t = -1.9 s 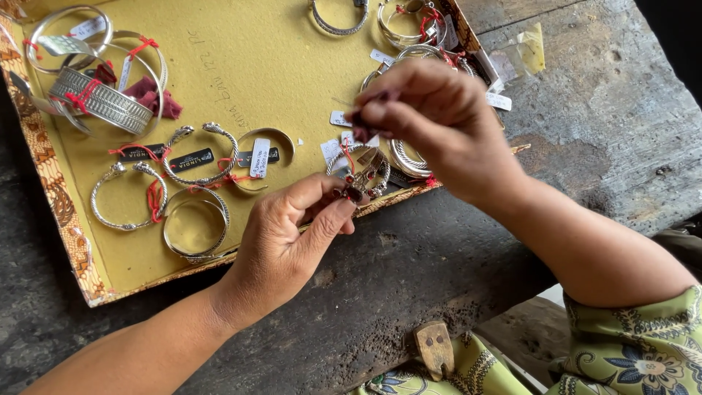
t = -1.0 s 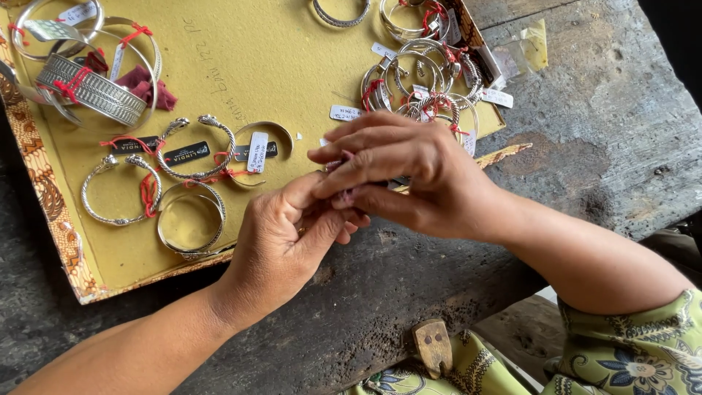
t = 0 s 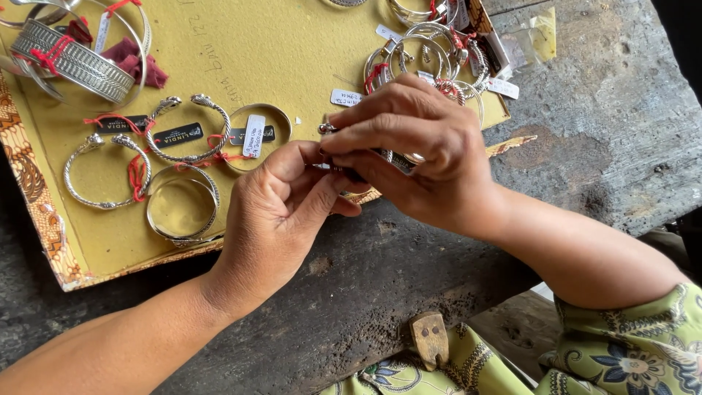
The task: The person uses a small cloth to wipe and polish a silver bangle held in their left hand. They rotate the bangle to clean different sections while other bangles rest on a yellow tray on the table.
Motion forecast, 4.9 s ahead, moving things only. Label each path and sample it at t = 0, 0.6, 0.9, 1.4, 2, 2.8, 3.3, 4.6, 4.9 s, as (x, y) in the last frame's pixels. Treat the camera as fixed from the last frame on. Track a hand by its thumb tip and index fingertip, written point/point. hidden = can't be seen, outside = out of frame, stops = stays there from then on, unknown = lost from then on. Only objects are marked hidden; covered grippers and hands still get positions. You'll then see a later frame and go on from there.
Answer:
silver bangle with dark red stones: (328, 151) (338, 138) (327, 135) (338, 135) (340, 133) (343, 130) (349, 158) stops
small maroon polishing cloth: (353, 172) (376, 124) (371, 135) (403, 101) (362, 154) (377, 94) (361, 140) (357, 145) (358, 144)
left hand: (345, 174)/(347, 165) (348, 175)/(350, 170) (343, 176)/(346, 170) (347, 172)/(346, 169) (342, 176)/(351, 164) (344, 165)/(344, 174) (347, 177)/(352, 182) stops
right hand: (337, 153)/(326, 145) (370, 131)/(372, 109) (348, 141)/(335, 142) (380, 97)/(379, 93) (319, 162)/(315, 146) (378, 76)/(366, 76) (336, 125)/(330, 124) (355, 135)/(312, 119) (349, 126)/(325, 131)

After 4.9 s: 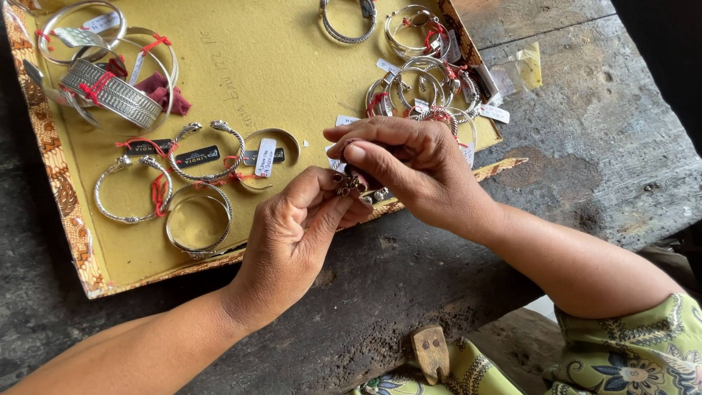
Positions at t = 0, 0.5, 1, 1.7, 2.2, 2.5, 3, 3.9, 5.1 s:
silver bangle with dark red stones: (349, 181) (360, 187) (359, 186) (356, 183) (346, 149) hidden hidden (326, 163) (337, 167)
small maroon polishing cloth: (359, 167) (365, 151) (367, 151) (362, 158) (347, 179) (347, 176) (347, 171) (342, 157) (318, 167)
left hand: (349, 196)/(356, 198) (356, 205)/(359, 211) (356, 207)/(356, 211) (352, 202)/(357, 202) (346, 193)/(360, 178) (345, 195)/(354, 186) (333, 177)/(350, 188) (324, 169)/(344, 175) (339, 190)/(348, 166)
right hand: (351, 151)/(330, 155) (358, 152)/(329, 148) (357, 156)/(339, 151) (356, 151)/(337, 162) (347, 182)/(321, 164) (335, 176)/(314, 159) (345, 151)/(328, 145) (338, 155)/(329, 131) (320, 179)/(336, 178)

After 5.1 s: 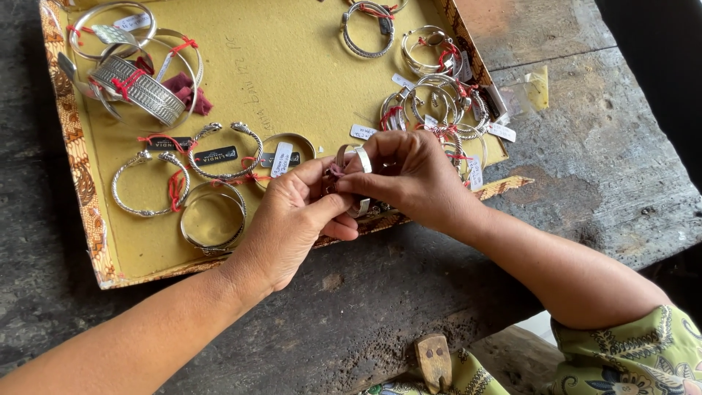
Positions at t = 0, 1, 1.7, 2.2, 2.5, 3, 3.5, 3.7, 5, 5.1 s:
silver bangle with dark red stones: (353, 173) (366, 171) (355, 179) (362, 172) (363, 177) (358, 180) (365, 185) stops
small maroon polishing cloth: (338, 172) (349, 160) (344, 158) (355, 160) (351, 167) (346, 171) (358, 167) (352, 172) (357, 160) (352, 166)
left hand: (354, 196)/(364, 174) (355, 178)/(371, 173) (349, 187)/(371, 164) (361, 185)/(380, 181) (356, 193)/(369, 189) (374, 201)/(378, 148) (371, 211)/(387, 171) (369, 204)/(377, 148) (371, 200)/(379, 193) (371, 199)/(380, 194)
right hand: (339, 184)/(354, 184) (351, 157)/(352, 152) (344, 164)/(361, 170) (356, 155)/(371, 157) (353, 169)/(370, 171) (346, 181)/(366, 182) (377, 158)/(384, 161) (369, 175)/(376, 178) (387, 152)/(391, 164) (373, 160)/(384, 169)

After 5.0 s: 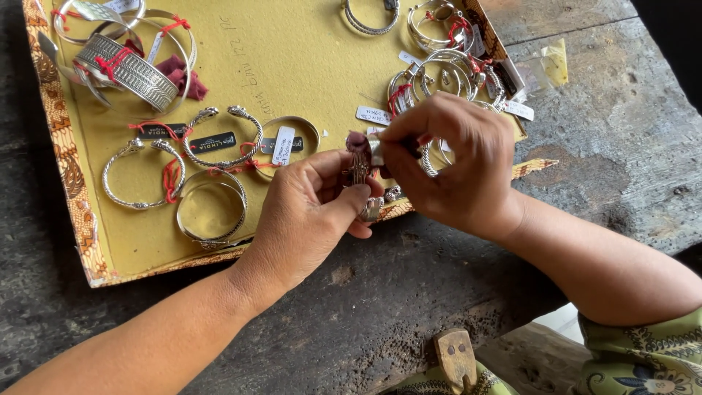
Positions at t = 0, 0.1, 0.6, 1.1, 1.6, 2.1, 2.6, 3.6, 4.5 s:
silver bangle with dark red stones: (366, 170) (364, 174) (369, 177) (366, 171) (370, 182) (375, 175) (372, 155) (367, 169) (371, 151)
small maroon polishing cloth: (359, 144) (353, 148) (353, 166) (358, 149) (353, 161) (370, 142) (372, 132) (353, 142) (375, 122)
left hand: (374, 186)/(382, 179) (374, 184)/(383, 179) (357, 201)/(381, 141) (371, 189)/(380, 181) (356, 185)/(383, 166) (369, 176)/(378, 196) (375, 164)/(384, 181) (369, 172)/(373, 157) (373, 176)/(361, 122)
right hand: (388, 134)/(393, 146) (374, 142)/(385, 150) (371, 164)/(372, 169) (362, 137)/(384, 145) (360, 161)/(377, 165) (396, 138)/(382, 144) (399, 122)/(380, 115) (364, 145)/(373, 132) (383, 122)/(377, 121)

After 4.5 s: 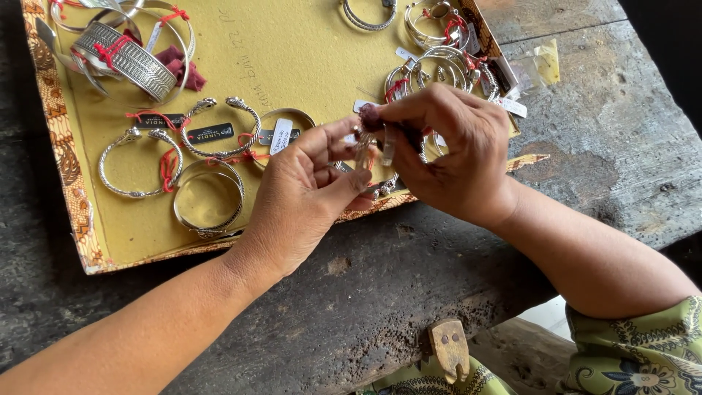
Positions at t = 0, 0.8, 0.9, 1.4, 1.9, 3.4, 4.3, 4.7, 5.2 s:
silver bangle with dark red stones: (373, 148) (366, 163) (366, 166) (365, 179) (380, 141) (380, 173) (375, 167) (385, 158) (384, 158)
small maroon polishing cloth: (378, 118) (350, 156) (350, 150) (391, 145) (398, 106) (369, 138) (364, 141) (388, 120) (371, 116)
left hand: (375, 173)/(363, 120) (366, 166)/(359, 134) (364, 159)/(359, 138) (331, 178)/(365, 145) (369, 162)/(388, 153) (374, 174)/(377, 192) (371, 175)/(371, 188) (376, 182)/(389, 178) (378, 184)/(380, 175)
right hand: (386, 119)/(380, 118) (351, 161)/(370, 143) (353, 161)/(368, 151) (372, 145)/(376, 138) (398, 103)/(397, 106) (379, 135)/(366, 120) (370, 135)/(362, 114) (399, 123)/(383, 81) (365, 128)/(364, 82)

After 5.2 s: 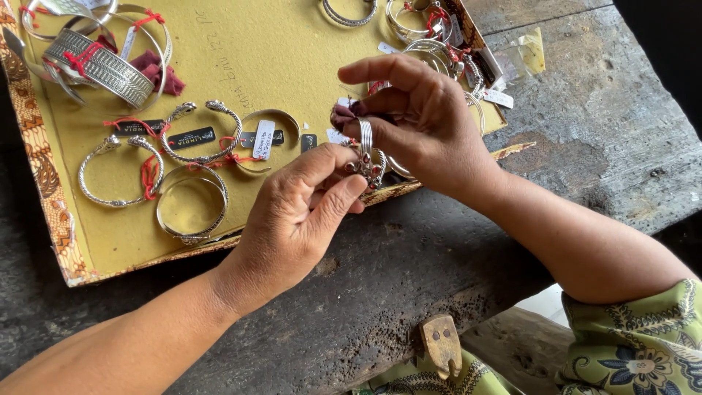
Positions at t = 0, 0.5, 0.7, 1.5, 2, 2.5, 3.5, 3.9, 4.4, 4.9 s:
silver bangle with dark red stones: (366, 156) (355, 163) (362, 151) (333, 164) (349, 161) (327, 143) (302, 112) (302, 131) (313, 146) (352, 139)
small maroon polishing cloth: (351, 113) (343, 132) (345, 111) (342, 160) (381, 130) (339, 125) (303, 80) (293, 111) (305, 131) (349, 110)
left hand: (362, 182)/(363, 173) (345, 166)/(355, 181) (355, 172)/(362, 177) (348, 165)/(351, 169) (353, 165)/(352, 172) (333, 149)/(343, 152) (289, 138)/(303, 140) (302, 139)/(318, 137) (323, 158)/(340, 154) (352, 171)/(363, 161)
right hand: (345, 126)/(342, 79) (346, 134)/(344, 105) (348, 131)/(338, 89) (348, 171)/(344, 163) (345, 149)/(350, 143) (315, 126)/(319, 123) (318, 70)/(301, 65) (308, 94)/(264, 86) (320, 128)/(285, 103) (345, 112)/(330, 109)

